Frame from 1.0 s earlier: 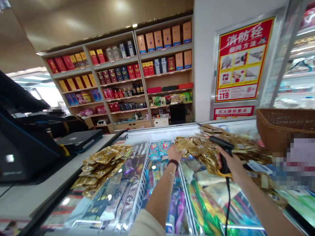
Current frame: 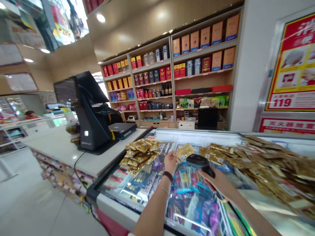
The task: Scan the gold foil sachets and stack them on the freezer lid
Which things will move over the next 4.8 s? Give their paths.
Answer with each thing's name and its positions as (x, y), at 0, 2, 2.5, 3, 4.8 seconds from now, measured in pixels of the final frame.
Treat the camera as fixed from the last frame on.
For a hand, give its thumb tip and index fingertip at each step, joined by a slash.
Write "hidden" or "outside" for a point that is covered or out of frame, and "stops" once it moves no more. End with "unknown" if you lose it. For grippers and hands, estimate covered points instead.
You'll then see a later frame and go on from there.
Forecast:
black and yellow barcode scanner: (203, 167) (258, 166) (273, 173) (254, 172) hidden
gold foil sachet: hidden (205, 153) (206, 152) (197, 150) (153, 143)
left hand: (180, 151)/(178, 152) (197, 154)/(196, 149) (203, 158)/(197, 151) (191, 147)/(192, 152) (153, 143)/(147, 140)
right hand: (196, 169)/(204, 177) (242, 160)/(245, 163) (257, 163)/(260, 168) (240, 162)/(243, 169) unknown

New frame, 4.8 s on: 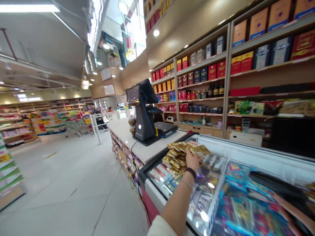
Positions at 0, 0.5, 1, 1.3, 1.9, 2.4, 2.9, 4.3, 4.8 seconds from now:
gold foil sachet: (199, 150) (185, 147) hidden hidden hidden hidden hidden hidden hidden
gold foil sachet: hidden hidden hidden outside outside (286, 189) (285, 187) (186, 145) hidden
left hand: (199, 150)/(191, 145) (182, 147)/(181, 141) (218, 164)/(223, 161) (303, 200)/(295, 187) (308, 211)/(295, 195) (276, 186)/(272, 185) (268, 180)/(268, 182) (184, 141)/(182, 141) (194, 156)/(194, 150)

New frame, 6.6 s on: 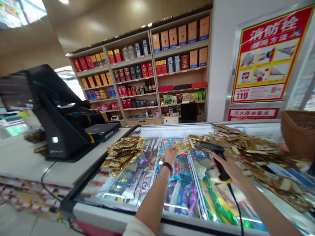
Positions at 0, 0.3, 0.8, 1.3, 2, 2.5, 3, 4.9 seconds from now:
black and yellow barcode scanner: (217, 157) (197, 153) (197, 157) (196, 157) (190, 155) (174, 150) (191, 148) (192, 148)
gold foil sachet: (183, 147) (173, 146) (173, 146) (172, 146) (163, 150) hidden hidden hidden
left hand: (181, 146)/(178, 149) (170, 145)/(167, 149) (168, 145)/(167, 148) (169, 146)/(167, 149) (159, 147)/(158, 151) unknown
right hand: (208, 153)/(213, 159) (189, 152)/(196, 159) (188, 155)/(196, 166) (187, 156)/(196, 167) (181, 154)/(188, 162) (167, 149)/(172, 150) (183, 145)/(187, 148) (185, 144)/(189, 151)

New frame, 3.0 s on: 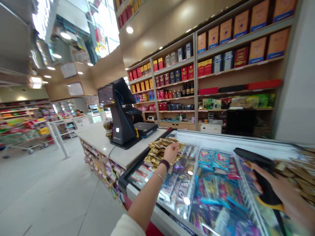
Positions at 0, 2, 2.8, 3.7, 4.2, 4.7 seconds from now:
black and yellow barcode scanner: (260, 172) (263, 174) (257, 184) (259, 186) (270, 187) (283, 188)
gold foil sachet: hidden (211, 158) (211, 160) (203, 158) hidden hidden
left hand: (177, 148)/(180, 146) (207, 157)/(202, 155) (206, 158)/(204, 156) (199, 154)/(195, 154) unknown
right hand: (245, 165)/(251, 170) (250, 165)/(254, 175) (245, 177)/(252, 194) (245, 181)/(251, 192) unknown

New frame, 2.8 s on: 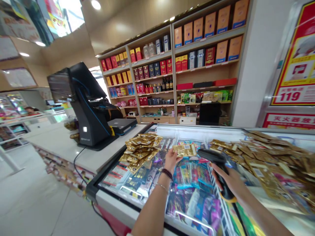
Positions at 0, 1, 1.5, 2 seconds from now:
black and yellow barcode scanner: (218, 167) (220, 167) (227, 167) (235, 166)
gold foil sachet: (185, 150) (178, 149) hidden hidden
left hand: (181, 149)/(179, 148) (174, 147)/(171, 146) unknown

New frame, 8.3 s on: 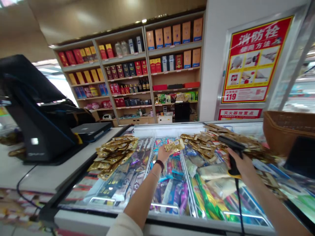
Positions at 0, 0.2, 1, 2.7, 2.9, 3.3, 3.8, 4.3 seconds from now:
black and yellow barcode scanner: (234, 153) (209, 146) (181, 156) hidden hidden (218, 150) (240, 156) (239, 156)
gold foil sachet: (175, 146) (172, 146) (157, 147) (107, 144) (112, 144) hidden hidden hidden
right hand: (223, 147)/(228, 152) (200, 143)/(205, 150) (173, 155)/(180, 165) unknown

